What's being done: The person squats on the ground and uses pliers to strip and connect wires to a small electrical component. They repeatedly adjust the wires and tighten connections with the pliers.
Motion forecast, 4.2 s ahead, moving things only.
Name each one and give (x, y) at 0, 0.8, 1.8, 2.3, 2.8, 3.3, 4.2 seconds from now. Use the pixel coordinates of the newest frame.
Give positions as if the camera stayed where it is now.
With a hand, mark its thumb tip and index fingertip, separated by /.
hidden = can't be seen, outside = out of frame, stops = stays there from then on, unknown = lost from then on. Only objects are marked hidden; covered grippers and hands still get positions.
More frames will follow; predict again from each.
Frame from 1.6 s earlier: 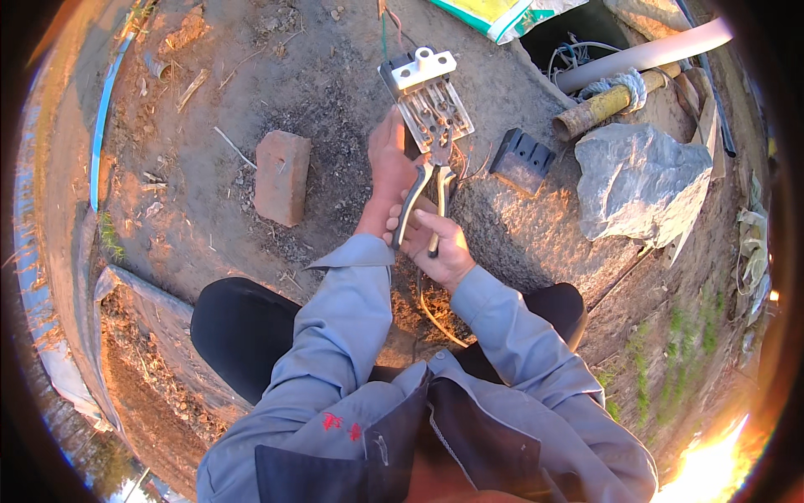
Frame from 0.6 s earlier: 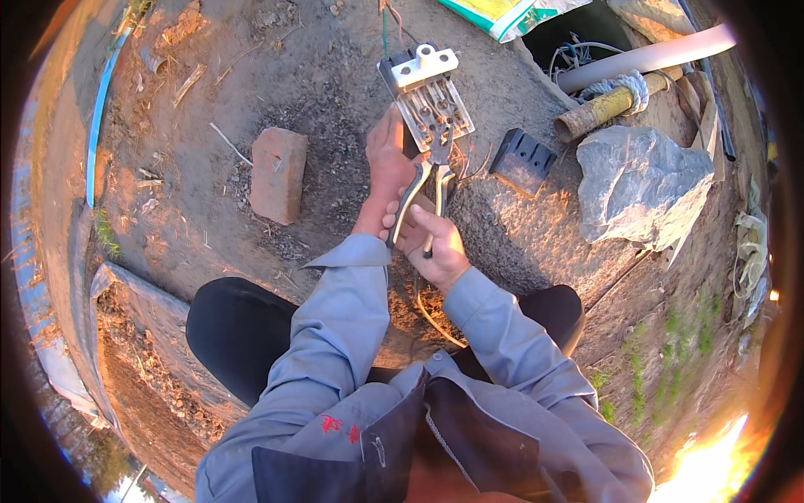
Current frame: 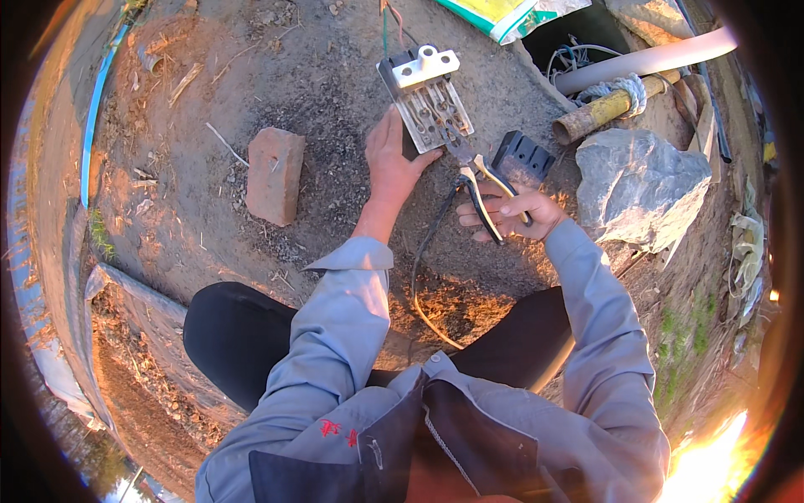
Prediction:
black and yellow pliers: (476, 176) (472, 179) (438, 176) (459, 179) (447, 180) (472, 177) (433, 181)
right hand: (505, 207)/(471, 189) (495, 199)/(475, 211) (434, 223)/(405, 201) (461, 212)/(440, 209) (442, 231)/(419, 206) (498, 210)/(463, 202) (426, 212)/(403, 206)

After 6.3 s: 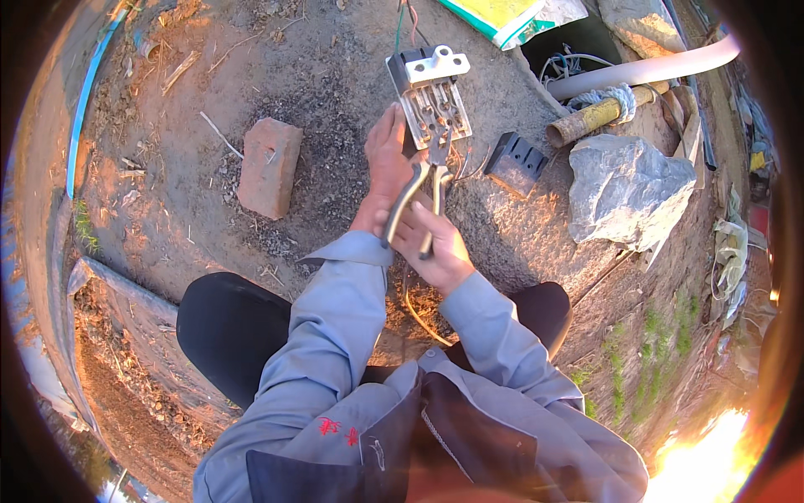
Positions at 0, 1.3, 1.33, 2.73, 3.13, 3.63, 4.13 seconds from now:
black and yellow pliers: (432, 176) (479, 222) stops
black electrical cable with stripped wire ends: (408, 292) (440, 199) (440, 199) (458, 175) (458, 176) (449, 165) (445, 163)
left hand: (426, 148)/(399, 106) (449, 148)/(410, 107) (449, 148)/(410, 107) (465, 166)/(460, 163) (460, 163)/(457, 160) stops
right hand: (424, 208)/(403, 193) (465, 148)/(470, 143) (465, 148)/(471, 143) (486, 150)/(486, 140) (482, 160)/(482, 155) (461, 141)/(464, 125) (449, 131)/(455, 122)

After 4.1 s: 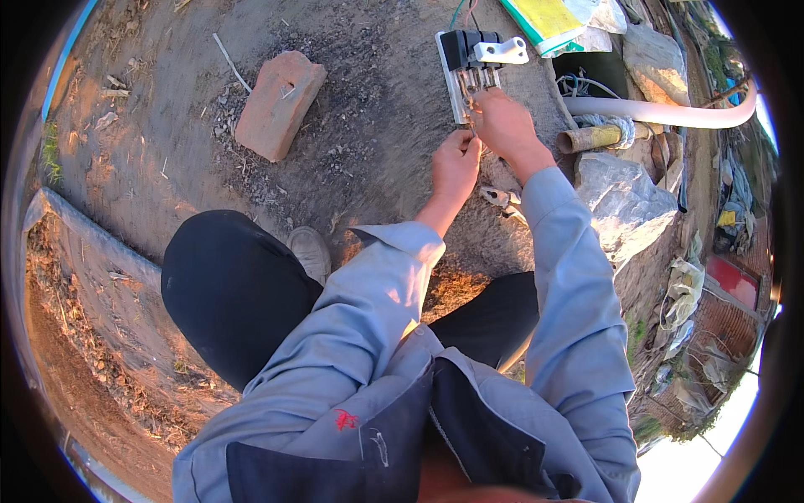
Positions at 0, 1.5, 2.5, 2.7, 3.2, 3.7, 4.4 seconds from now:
left hand: (477, 139)/(475, 138) (471, 133)/(471, 135) (470, 129)/(467, 132) (472, 128)/(469, 134) (475, 121)/(476, 132) stops

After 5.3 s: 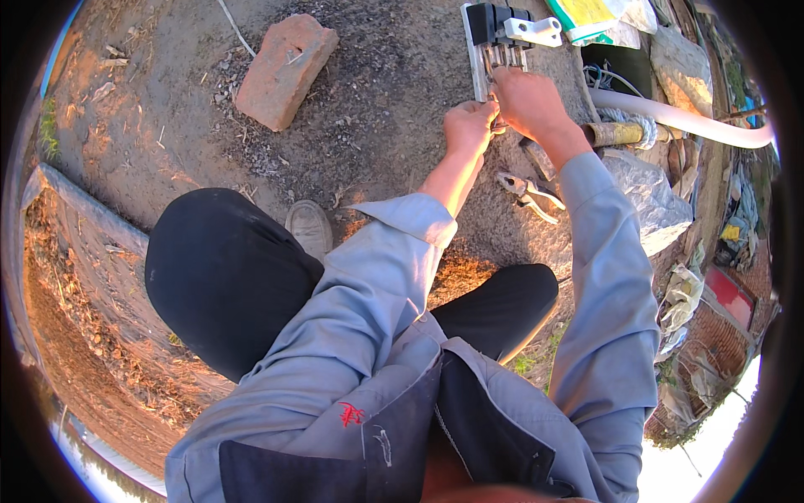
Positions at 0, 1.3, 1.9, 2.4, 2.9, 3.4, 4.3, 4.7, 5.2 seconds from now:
black and yellow pliers: (526, 191) (526, 191) (526, 191) (526, 191) (525, 191) (531, 168) (501, 140) (517, 146) (549, 103)
black electrical cable with stripped wire ends: (494, 121) (496, 124) (495, 125) (494, 128) (492, 127) (492, 127) (472, 129) (479, 130) (495, 131)
left hand: (495, 99)/(495, 111) (495, 100)/(495, 110) (494, 101)/(494, 110) (496, 101)/(491, 111) (492, 102)/(492, 111) (491, 101)/(490, 110) (477, 106)/(481, 110) (487, 103)/(486, 112) (499, 107)/(498, 114)
right hand: (502, 98)/(506, 89) (503, 79)/(514, 78) (523, 109)/(523, 100) (499, 97)/(503, 89) (541, 218)/(549, 192) (531, 206)/(509, 206) (506, 170)/(478, 165) (531, 196)/(508, 172) (596, 143)/(581, 159)

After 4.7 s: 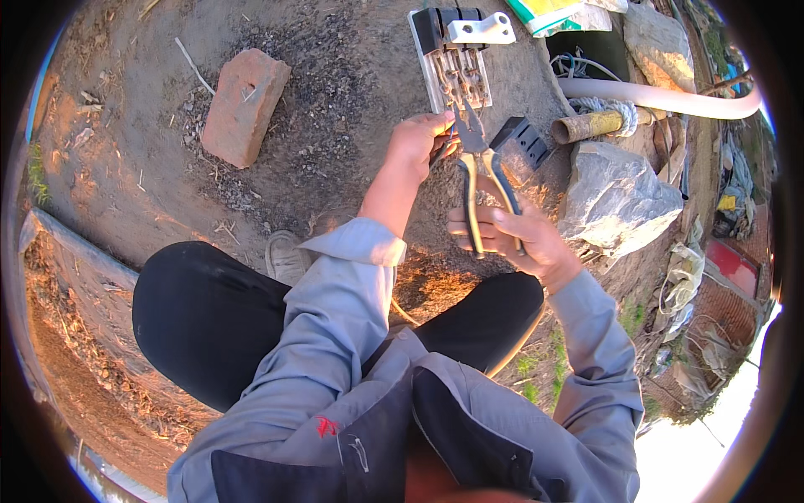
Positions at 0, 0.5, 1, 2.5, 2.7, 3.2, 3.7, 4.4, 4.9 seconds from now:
black and yellow pliers: (477, 158) (503, 111) (505, 107) (480, 125) (513, 138) (520, 115) (507, 101) (509, 116) (516, 115)
black electrical cable with stripped wire ends: (443, 142) (461, 140) (463, 140) (471, 141) stops
left hand: (449, 112)/(450, 121) (462, 115)/(462, 123) (464, 115)/(465, 123) (468, 122)/(471, 131) stops
right hand: (495, 210)/(473, 184) (558, 147)/(545, 166) (574, 131)/(553, 112) (508, 154)/(507, 158) (537, 174)/(535, 173) (566, 154)/(545, 113) (572, 123)/(528, 95) (553, 154)/(531, 122) (574, 146)/(539, 112)

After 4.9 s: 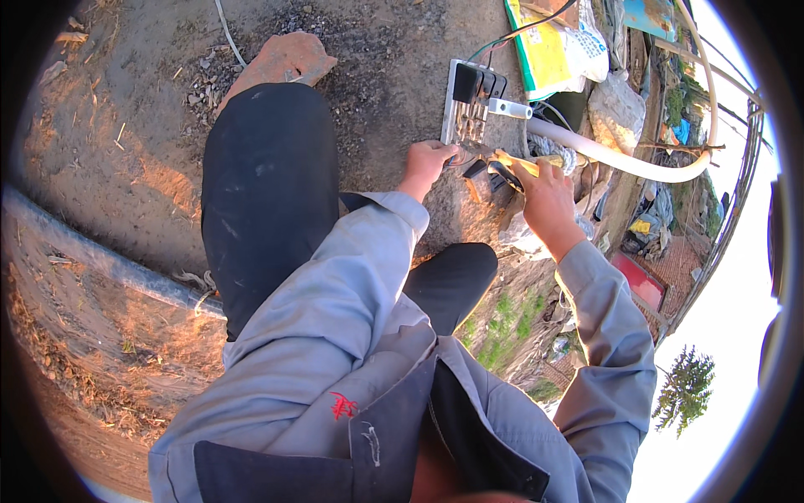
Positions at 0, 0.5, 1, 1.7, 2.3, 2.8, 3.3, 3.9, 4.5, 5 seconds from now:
black and yellow pliers: (500, 161) (496, 152) (488, 174) (499, 152) (488, 187) (471, 220) (471, 220) (471, 220) (471, 220) (458, 210)
black electrical cable with stripped wire ends: (452, 161) (452, 160) (453, 160) (453, 160) (452, 161) (450, 161) (451, 160) (452, 160) (446, 159) (436, 154)
left hand: (456, 147)/(453, 153) (455, 147)/(452, 154) (456, 146)/(454, 153) (455, 148)/(452, 156) (455, 150)/(452, 156) (455, 148)/(451, 158) (455, 147)/(451, 156) (455, 145)/(453, 154) (452, 143)/(449, 151) (443, 138)/(444, 138)
right hand: (533, 193)/(517, 165) (532, 179)/(513, 155) (507, 206)/(501, 194) (538, 175)/(519, 152) (505, 225)/(499, 207) (484, 188)/(487, 182) (459, 145)/(465, 142) (459, 137)/(461, 138) (479, 204)/(478, 192) (473, 227)/(479, 204)

